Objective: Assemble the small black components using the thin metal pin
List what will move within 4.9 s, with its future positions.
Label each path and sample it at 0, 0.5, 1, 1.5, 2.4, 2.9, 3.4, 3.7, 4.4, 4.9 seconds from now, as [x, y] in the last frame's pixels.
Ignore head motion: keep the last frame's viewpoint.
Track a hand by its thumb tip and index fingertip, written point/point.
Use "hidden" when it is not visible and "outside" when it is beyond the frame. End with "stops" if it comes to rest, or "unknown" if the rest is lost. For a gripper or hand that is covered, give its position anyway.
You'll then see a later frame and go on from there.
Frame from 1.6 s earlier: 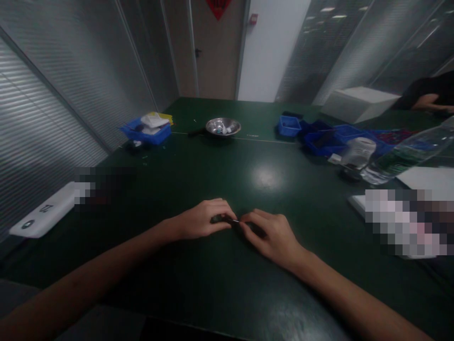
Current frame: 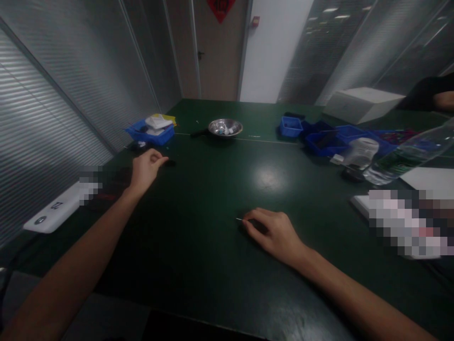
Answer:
small black component: [170, 164] [170, 164] [171, 164] [172, 164] [228, 213] [233, 218] [212, 189] [175, 165] [161, 163] [210, 186]
left hand: [167, 159]/[163, 160] [167, 159]/[168, 155] [171, 160]/[172, 158] [172, 164]/[176, 161] [228, 219]/[236, 216] [234, 227]/[244, 221] [212, 191]/[218, 187] [177, 167]/[179, 163] [162, 163]/[164, 160] [209, 189]/[214, 185]

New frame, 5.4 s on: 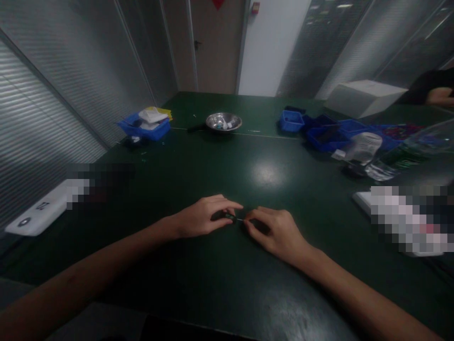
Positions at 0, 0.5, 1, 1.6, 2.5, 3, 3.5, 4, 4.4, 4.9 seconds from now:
small black component: [231, 216] [229, 210] [220, 212] [161, 159] [158, 158] [158, 159] [158, 161] [160, 161] hidden hidden
left hand: [230, 223]/[245, 207] [226, 212]/[236, 210] [220, 219]/[225, 213] [161, 161]/[162, 156] [155, 152]/[156, 151] [158, 158]/[160, 156] [160, 159]/[158, 155] [160, 160]/[160, 157] [161, 159]/[163, 160] [165, 167]/[164, 157]

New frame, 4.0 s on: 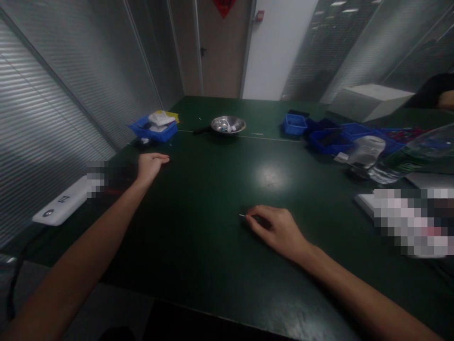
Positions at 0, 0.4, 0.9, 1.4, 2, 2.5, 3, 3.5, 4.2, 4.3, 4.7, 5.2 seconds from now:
small black component: [168, 161] hidden hidden hidden [177, 164] [176, 163] [173, 164] [193, 170] [233, 219] stops
left hand: [168, 160]/[168, 157] [169, 159]/[171, 160] [172, 167]/[172, 157] [175, 164]/[171, 160] [177, 165]/[181, 162] [177, 165]/[178, 160] [174, 162]/[177, 162] [194, 173]/[195, 166] [233, 226]/[244, 212] [233, 225]/[239, 220] stops

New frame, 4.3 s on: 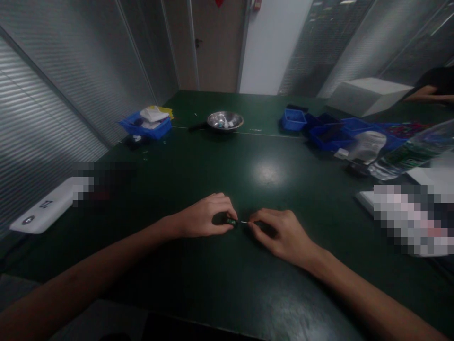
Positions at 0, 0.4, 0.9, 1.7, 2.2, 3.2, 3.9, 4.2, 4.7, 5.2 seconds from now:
thin metal pin with red grip: [247, 223] [246, 224] [245, 224] [245, 224] [243, 222] [239, 222] [237, 223] [237, 224] [240, 221] [238, 226]
right hand: [252, 227]/[250, 228] [252, 228]/[250, 230] [251, 227]/[249, 229] [250, 226]/[248, 228] [250, 226]/[247, 227] [244, 226]/[242, 227] [243, 229]/[240, 229] [243, 228]/[239, 227] [245, 226]/[242, 225] [243, 229]/[243, 229]

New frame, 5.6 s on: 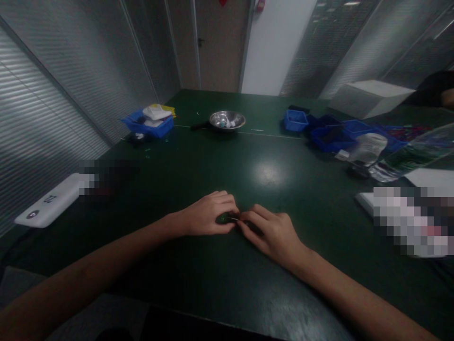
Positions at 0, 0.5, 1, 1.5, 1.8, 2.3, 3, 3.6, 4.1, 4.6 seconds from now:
thin metal pin with red grip: [236, 220] [245, 215] [249, 213] [248, 213] stops
small black component: [231, 218] [232, 220] [223, 223] [224, 225] [223, 220] [220, 191] [213, 182] [193, 167] [162, 156] [159, 156]
left hand: [234, 227]/[236, 221] [232, 229]/[238, 224] [213, 225]/[225, 222] [215, 228]/[226, 225] [215, 222]/[226, 218] [218, 195]/[223, 188] [212, 186]/[216, 180] [193, 170]/[194, 165] [164, 160]/[161, 156] [154, 159]/[157, 153]
right hand: [243, 224]/[239, 222] [252, 218]/[249, 219] [257, 216]/[254, 218] [257, 217]/[254, 218] [256, 218]/[253, 218] stops

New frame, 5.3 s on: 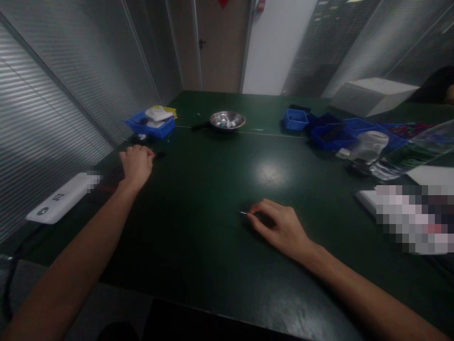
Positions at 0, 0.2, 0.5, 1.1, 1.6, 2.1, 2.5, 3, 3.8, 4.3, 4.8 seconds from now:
left hand: [153, 155]/[152, 156] [153, 151]/[153, 150] [155, 150]/[155, 149] [156, 151]/[157, 148] [161, 153]/[161, 152] [160, 155]/[160, 153] [160, 155]/[160, 154] [160, 155]/[161, 154] [163, 156]/[165, 153] stops

